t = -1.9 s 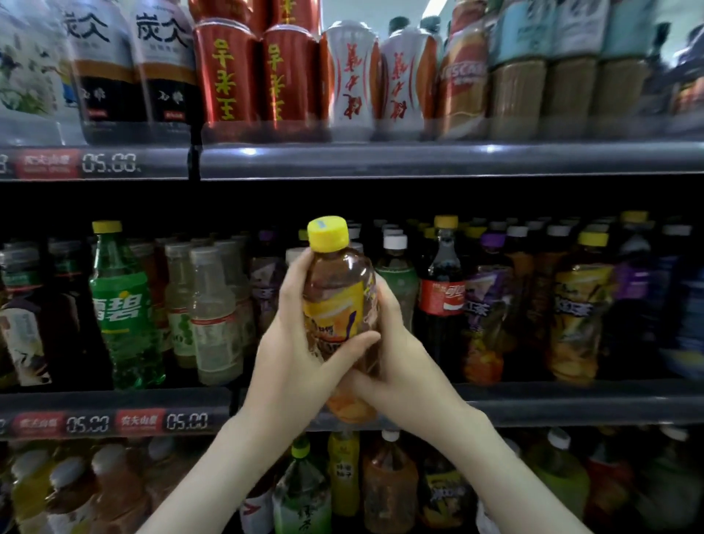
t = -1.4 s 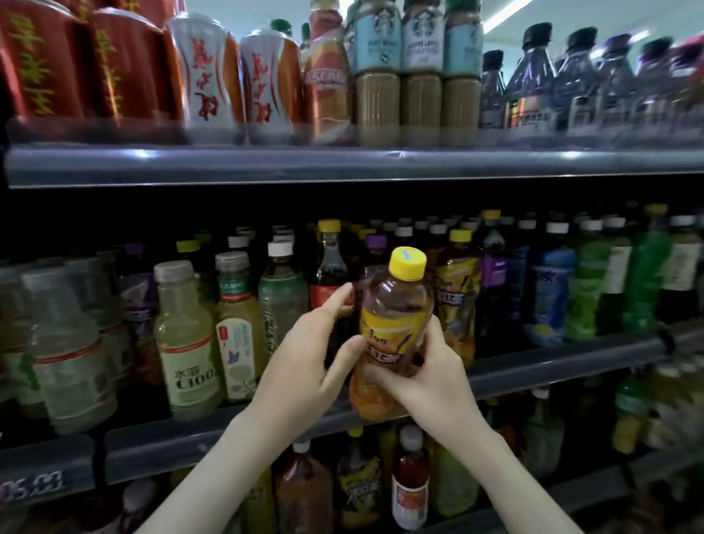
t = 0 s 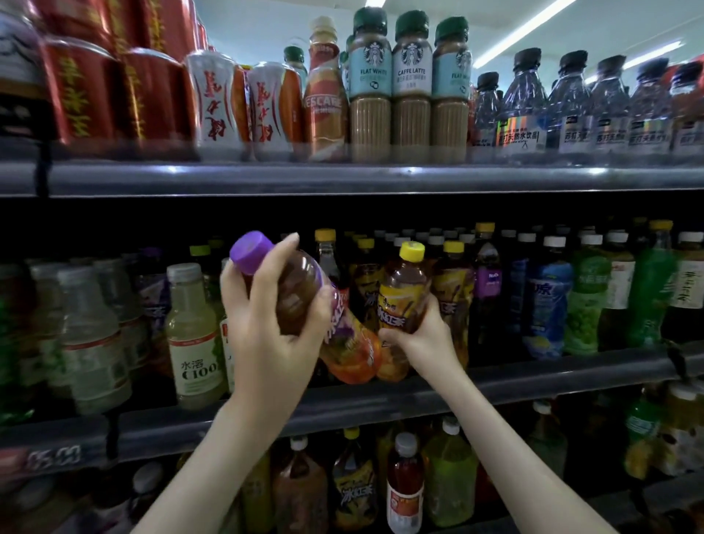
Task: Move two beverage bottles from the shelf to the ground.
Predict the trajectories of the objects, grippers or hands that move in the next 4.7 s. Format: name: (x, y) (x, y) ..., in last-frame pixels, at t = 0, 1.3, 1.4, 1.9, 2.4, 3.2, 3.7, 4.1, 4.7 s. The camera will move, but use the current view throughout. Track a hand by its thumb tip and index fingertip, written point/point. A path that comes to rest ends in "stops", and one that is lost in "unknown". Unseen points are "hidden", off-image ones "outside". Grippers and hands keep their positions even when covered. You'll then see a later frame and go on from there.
iced tea bottle with yellow cap: (401, 308) (369, 305) stops
iced tea bottle with purple cap: (310, 308) (347, 417) (324, 393) (243, 363) (218, 342) (126, 330) (135, 329) (142, 325) (142, 325)
pale yellow C100 bottle: (195, 336) (195, 336) (195, 336) (190, 334) (155, 340) (172, 325) (183, 317) stops
left hand: (323, 289)/(293, 241) (272, 376)/(264, 333) (224, 359)/(213, 313) (218, 334)/(154, 284) (181, 347)/(149, 305) (81, 360)/(62, 315) (91, 353)/(76, 307) (191, 354)/(182, 304) (344, 318)/(336, 273)
right hand: (379, 330)/(411, 287) (331, 434)/(356, 341) (308, 411)/(334, 321) (226, 372)/(258, 282) (196, 350)/(237, 266) (97, 351)/(139, 268) (108, 331)/(148, 270) (213, 306)/(223, 265) (418, 279)/(446, 243)

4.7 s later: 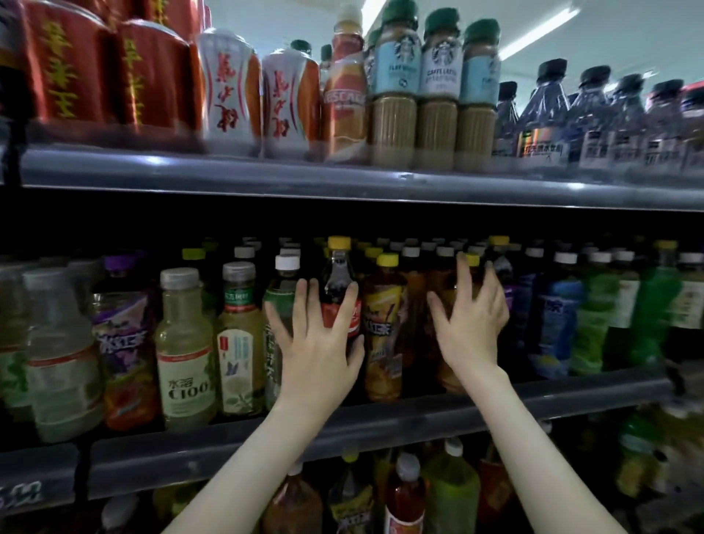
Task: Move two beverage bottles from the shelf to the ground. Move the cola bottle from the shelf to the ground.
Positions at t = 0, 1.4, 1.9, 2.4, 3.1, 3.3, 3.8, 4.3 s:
iced tea bottle with yellow cap: (460, 314) (378, 314) (334, 331) (353, 346) hidden hidden hidden hidden
cola bottle with yellow cap: (339, 310) (248, 351) (205, 386) (510, 466) outside outside outside outside
left hand: (356, 333)/(348, 284) (284, 356)/(237, 280) (252, 393)/(207, 319) (554, 477)/(529, 367) outside outside outside outside
right hand: (433, 291)/(463, 255) (348, 325)/(372, 264) (321, 330)/(327, 278) (477, 524)/(530, 385) outside outside outside outside

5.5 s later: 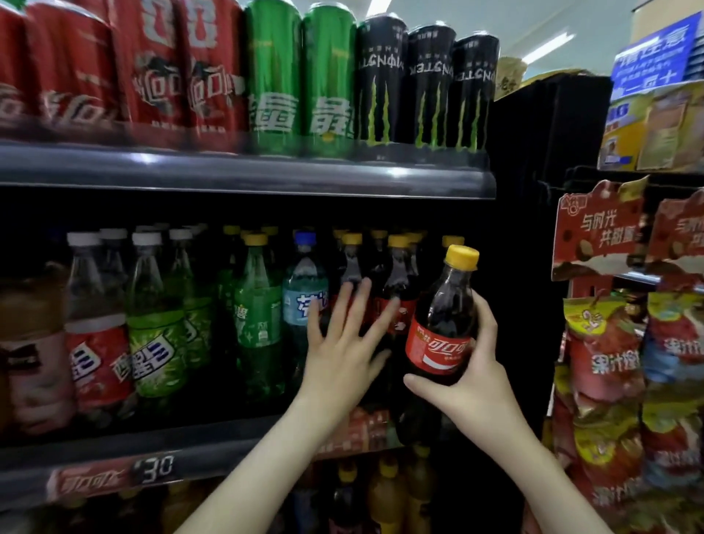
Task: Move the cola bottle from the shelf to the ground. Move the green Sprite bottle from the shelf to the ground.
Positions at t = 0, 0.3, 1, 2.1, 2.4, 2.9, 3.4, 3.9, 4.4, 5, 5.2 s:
cola bottle with yellow cap: (439, 347) (410, 346) (416, 331) (300, 324) (295, 316) (289, 325) (289, 325) hidden hidden hidden hidden
teal Fanta bottle with blue cap: (305, 299) (305, 299) (308, 282) (134, 341) (125, 362) outside outside outside outside outside outside
left hand: (384, 348)/(386, 292) (328, 324)/(307, 260) (331, 319)/(328, 262) (170, 322)/(68, 275) (167, 345)/(72, 288) outside/(135, 488) outside outside outside unknown
right hand: (403, 378)/(470, 288) (374, 382)/(441, 289) (379, 365)/(452, 274) (274, 348)/(329, 272) (272, 344)/(327, 280) outside/(100, 456) outside outside outside unknown

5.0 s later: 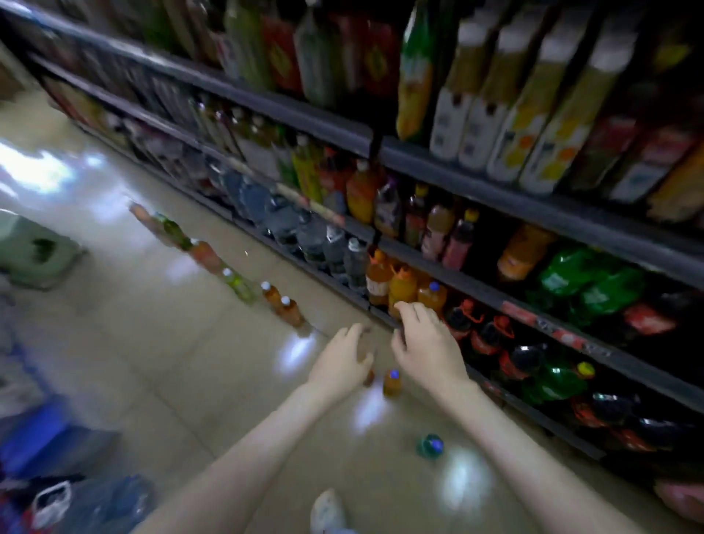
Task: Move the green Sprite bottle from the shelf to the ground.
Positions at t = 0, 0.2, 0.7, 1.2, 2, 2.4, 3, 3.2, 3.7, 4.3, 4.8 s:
left hand: (370, 348)/(367, 324) (289, 265)/(289, 246) (11, 18)/outside outside outside outside outside outside outside outside outside
right hand: (401, 339)/(401, 312) (310, 232)/(315, 207) outside outside outside outside outside outside outside outside outside

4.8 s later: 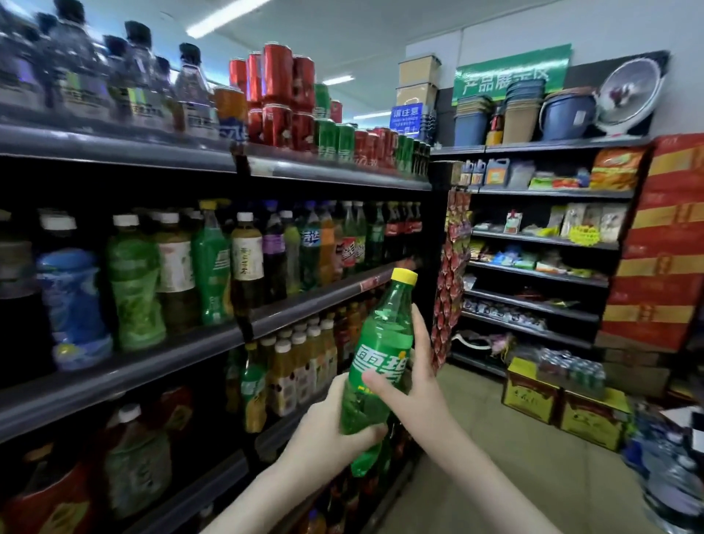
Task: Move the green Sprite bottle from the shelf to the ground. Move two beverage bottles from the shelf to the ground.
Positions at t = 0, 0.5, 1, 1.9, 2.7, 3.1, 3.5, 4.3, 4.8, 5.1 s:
green Sprite bottle with yellow cap: (380, 364) (472, 298) (457, 261) (388, 232) (376, 231) stops
peach juice bottle with black cap: (337, 248) (337, 248) (337, 248) (337, 248) (337, 248) (337, 248) (337, 248) (337, 248) (355, 239) (369, 246)
left hand: (385, 428)/(369, 373) (474, 332)/(460, 301) (437, 281)/(426, 266) (376, 256)/(370, 233) (367, 245)/(363, 221) (351, 246)/(346, 215) (356, 238)/(344, 216) (344, 250)/(342, 222) (364, 246)/(366, 230) (388, 244)/(393, 232)
right hand: (365, 374)/(415, 304) (463, 307)/(497, 265) (454, 264)/(466, 243) (389, 236)/(397, 218) (371, 238)/(382, 213) (352, 222)/(364, 200) (353, 226)/(361, 199) (356, 249)/(358, 222) (366, 253)/(369, 225) (370, 261)/(370, 237)

